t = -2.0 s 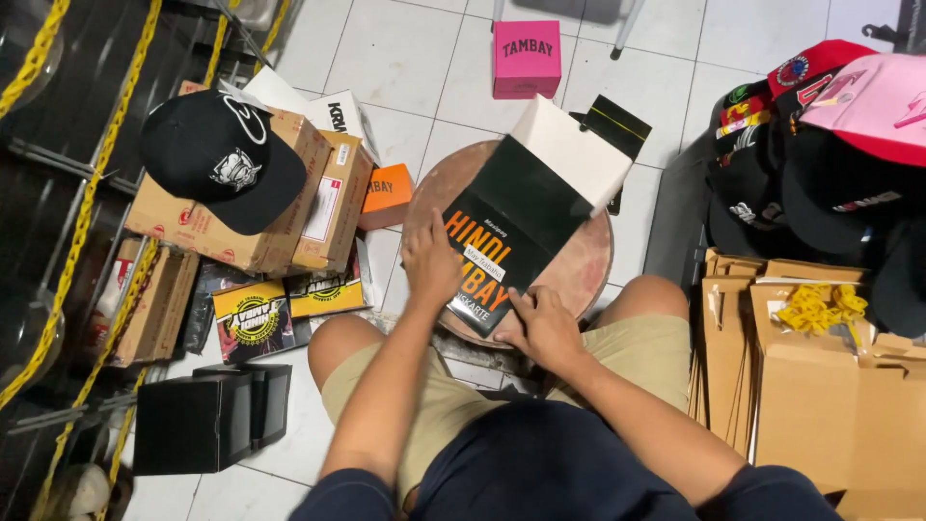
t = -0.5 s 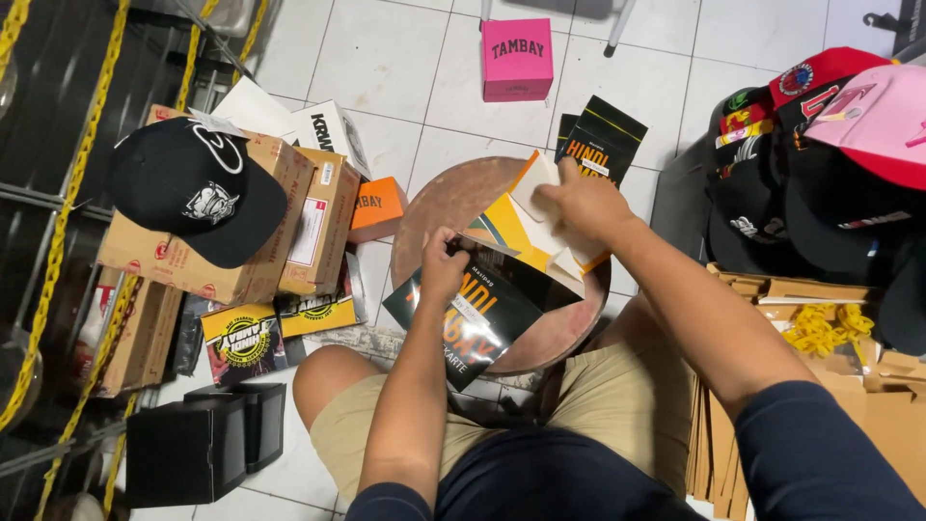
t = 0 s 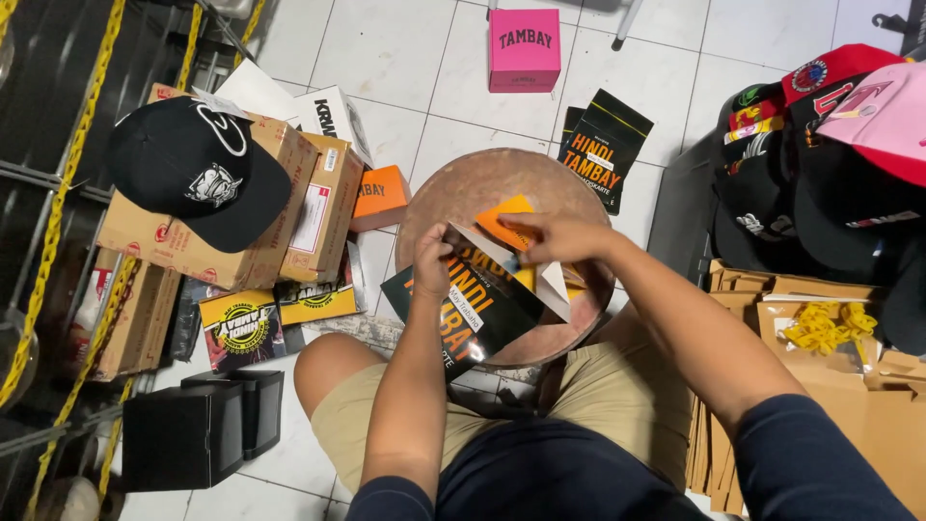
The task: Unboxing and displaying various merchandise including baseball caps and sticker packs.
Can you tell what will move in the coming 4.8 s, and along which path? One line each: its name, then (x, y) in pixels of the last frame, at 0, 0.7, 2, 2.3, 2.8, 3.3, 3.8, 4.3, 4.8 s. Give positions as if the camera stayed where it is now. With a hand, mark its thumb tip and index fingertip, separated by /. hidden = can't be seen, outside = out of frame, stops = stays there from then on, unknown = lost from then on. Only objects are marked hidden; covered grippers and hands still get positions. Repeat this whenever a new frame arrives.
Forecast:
black Hindi Tambay flattened box: (477, 294) (469, 318) (495, 283) (491, 286) (487, 286) (482, 288) stops
bunch of yellow rubber bands: (828, 326) (828, 326) (806, 320) (782, 325) (849, 331) (839, 321) (852, 339) (847, 351) (849, 347)
left hand: (446, 246)/(454, 239) (472, 277)/(457, 271) (551, 313)/(523, 261) (546, 312)/(518, 262) (544, 312)/(514, 261) (539, 314)/(510, 263) stops
right hand: (524, 260)/(503, 216) (512, 328)/(514, 310) (838, 309)/(845, 312) (791, 300)/(806, 306) (908, 319)/(916, 337) (895, 323)/(895, 324) (920, 336)/(918, 342) (885, 338)/(906, 323) (882, 339)/(893, 335)

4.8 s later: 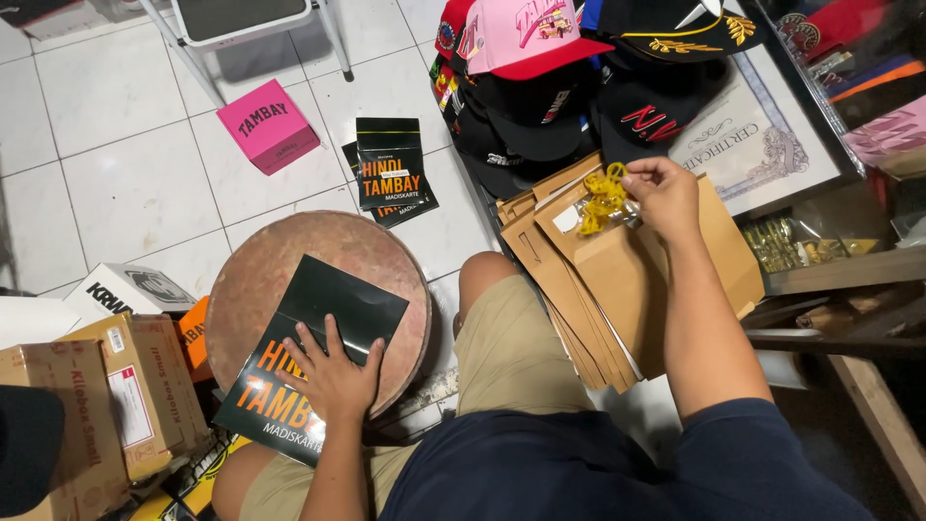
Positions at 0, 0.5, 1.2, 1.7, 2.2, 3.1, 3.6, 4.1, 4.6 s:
black Hindi Tambay flattened box: (311, 357) (309, 354) (308, 358) (311, 353) (318, 351) (322, 355) (337, 372) (313, 382) (280, 395)
single yellow rubber band: hidden hidden hidden hidden hidden (354, 267) (310, 290) (313, 290) (316, 338)
left hand: (379, 341)/(325, 315) (379, 343)/(330, 313) (385, 348)/(335, 316) (384, 341)/(340, 310) (387, 342)/(346, 310) (346, 326)/(273, 296) (342, 332)/(290, 306) (325, 335)/(282, 286) (251, 373)/(236, 353)
right hand: (624, 177)/(629, 169) (636, 175)/(645, 155) (641, 175)/(671, 151) (662, 160)/(659, 144) (591, 194)/(599, 191) (353, 271)/(358, 258) (315, 299)/(310, 271) (319, 304)/(318, 271) (366, 294)/(356, 276)

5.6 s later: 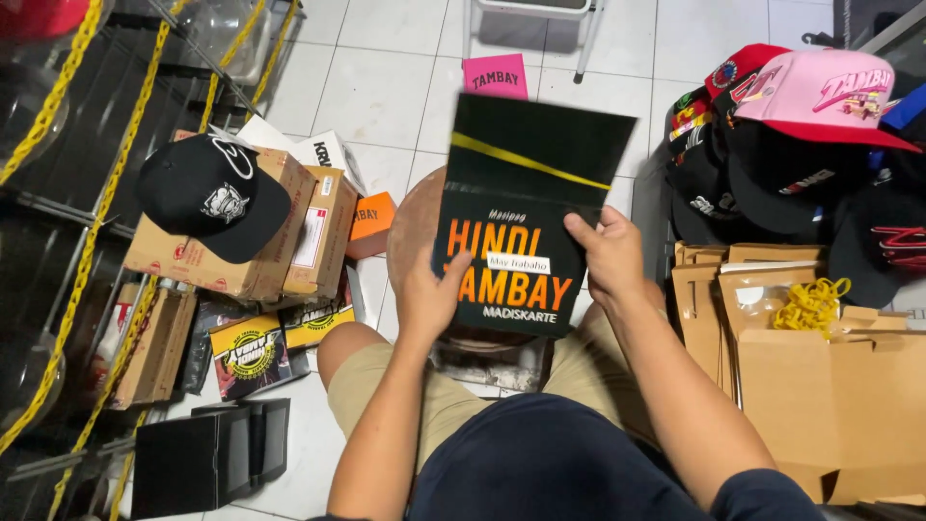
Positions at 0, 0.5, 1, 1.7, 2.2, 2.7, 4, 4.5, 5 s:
black Hindi Tambay flattened box: (528, 217) (487, 225) (498, 224) (486, 269) (499, 282) (497, 243) (595, 118) (577, 146) (577, 146)
single yellow rubber band: (528, 162) (482, 171) (545, 183) (552, 256) (555, 273) (547, 228) (600, 82) hidden hidden
left hand: (465, 255)/(447, 245) (467, 288)/(457, 273) (426, 264)/(409, 244) (395, 273)/(409, 264) (410, 274)/(423, 269) (408, 257)/(415, 246) (498, 323)/(465, 262) (493, 324)/(464, 263) (445, 306)/(437, 273)
right hand: (563, 218)/(564, 206) (549, 264)/(541, 256) (562, 234)/(563, 213) (574, 261)/(562, 249) (575, 267)/(553, 263) (630, 239)/(578, 236) (655, 168)/(642, 194) (489, 279)/(485, 253) (478, 304)/(472, 269)

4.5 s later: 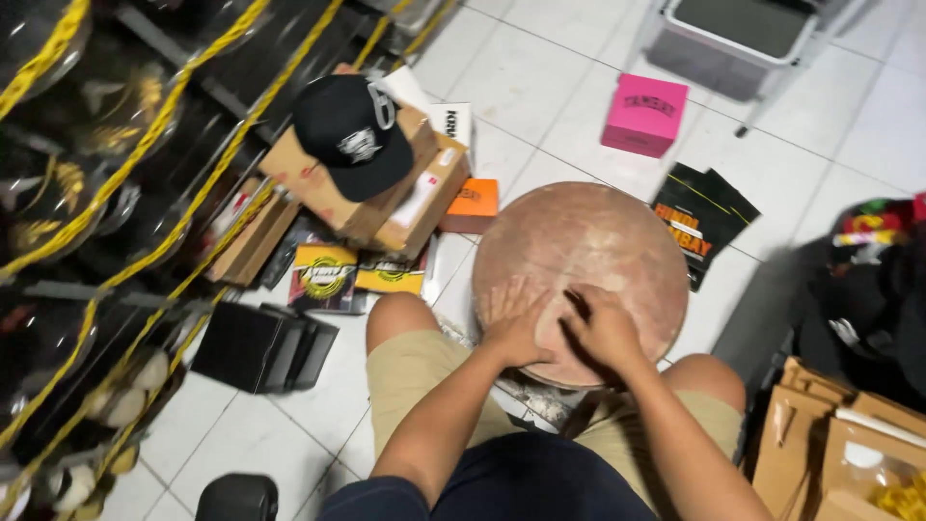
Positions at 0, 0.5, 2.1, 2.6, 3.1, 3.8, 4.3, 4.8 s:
yellow and black printed cap box: (324, 276) (324, 276) (318, 265) (353, 277) (391, 295) (394, 310) (257, 301) (524, 281)
left hand: (553, 362)/(548, 288) (513, 323)/(518, 287) (326, 283)/(286, 271) (333, 281)/(330, 298) (355, 306)/(358, 312) (395, 310)/(362, 301) (295, 295)/(235, 331) (463, 298)/(428, 262)
right hand: (568, 316)/(574, 288) (546, 335)/(554, 298) unknown

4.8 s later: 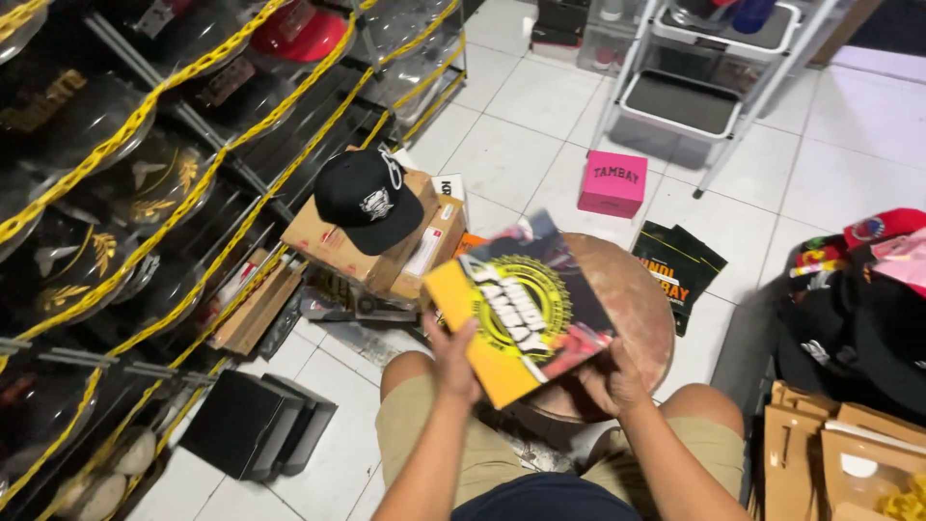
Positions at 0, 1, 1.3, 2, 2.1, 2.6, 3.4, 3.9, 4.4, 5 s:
yellow and black printed cap box: (518, 310) (584, 299) (577, 304) (555, 309) (549, 306) (557, 314) (594, 346) stops
black Salakot Mo Presyo Mo cap: hidden (589, 312) (572, 311) (559, 325) (565, 332) (582, 323) (572, 286) (569, 301) (572, 306) (546, 294)
left hand: (467, 323)/(433, 299) (585, 252)/(574, 225) (533, 292)/(524, 236) (522, 332)/(511, 268) (524, 332)/(511, 268) (525, 314)/(517, 284) (543, 336)/(546, 295) (477, 273)/(499, 292) (465, 282)/(482, 283) (511, 303)/(531, 286)
right hand: (620, 335)/(589, 312) (615, 349)/(626, 315) (630, 368)/(625, 317) (558, 302)/(577, 275) (559, 303)/(581, 279) (623, 310)/(633, 302) (606, 341)/(620, 320) (615, 360)/(613, 328) (613, 362)/(613, 330) (582, 380)/(600, 328)

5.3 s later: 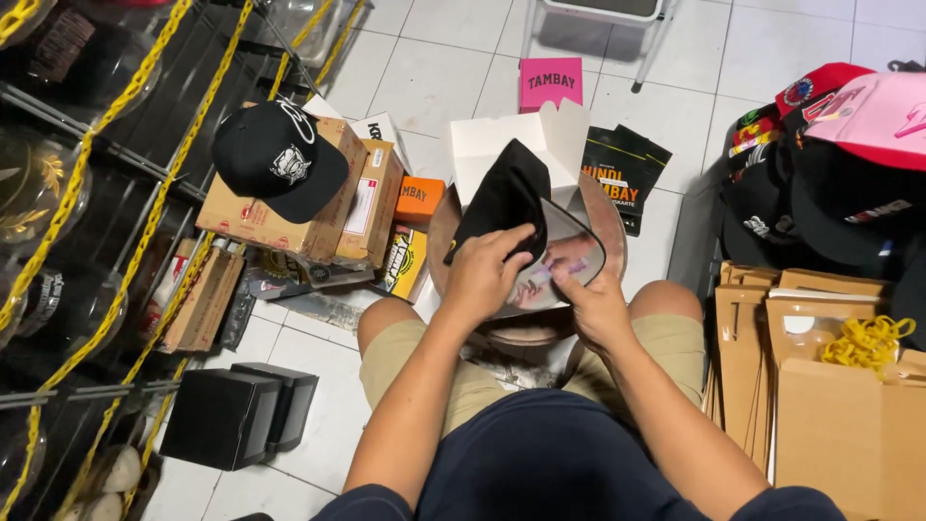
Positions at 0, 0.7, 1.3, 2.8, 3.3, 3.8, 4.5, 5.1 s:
yellow and black printed cap box: (521, 232) (521, 232) (521, 232) (555, 218) (557, 219) (556, 218) (530, 228) (504, 230)
black Salakot Mo Presyo Mo cap: (524, 232) (521, 230) (550, 219) (774, 172) (915, 109) outside (896, 134) (896, 134)
left hand: (523, 255)/(525, 227) (457, 179)/(461, 153) (547, 276)/(540, 223) (534, 300)/(525, 277) (541, 319)/(531, 296) (540, 329)/(536, 305) (523, 317)/(529, 315) (502, 349)/(507, 311)
right hand: (557, 272)/(552, 258) (571, 279)/(554, 265) (574, 275)/(568, 261) (806, 251)/(823, 222) outside outside (753, 175)/(779, 134) (583, 264)/(585, 221)

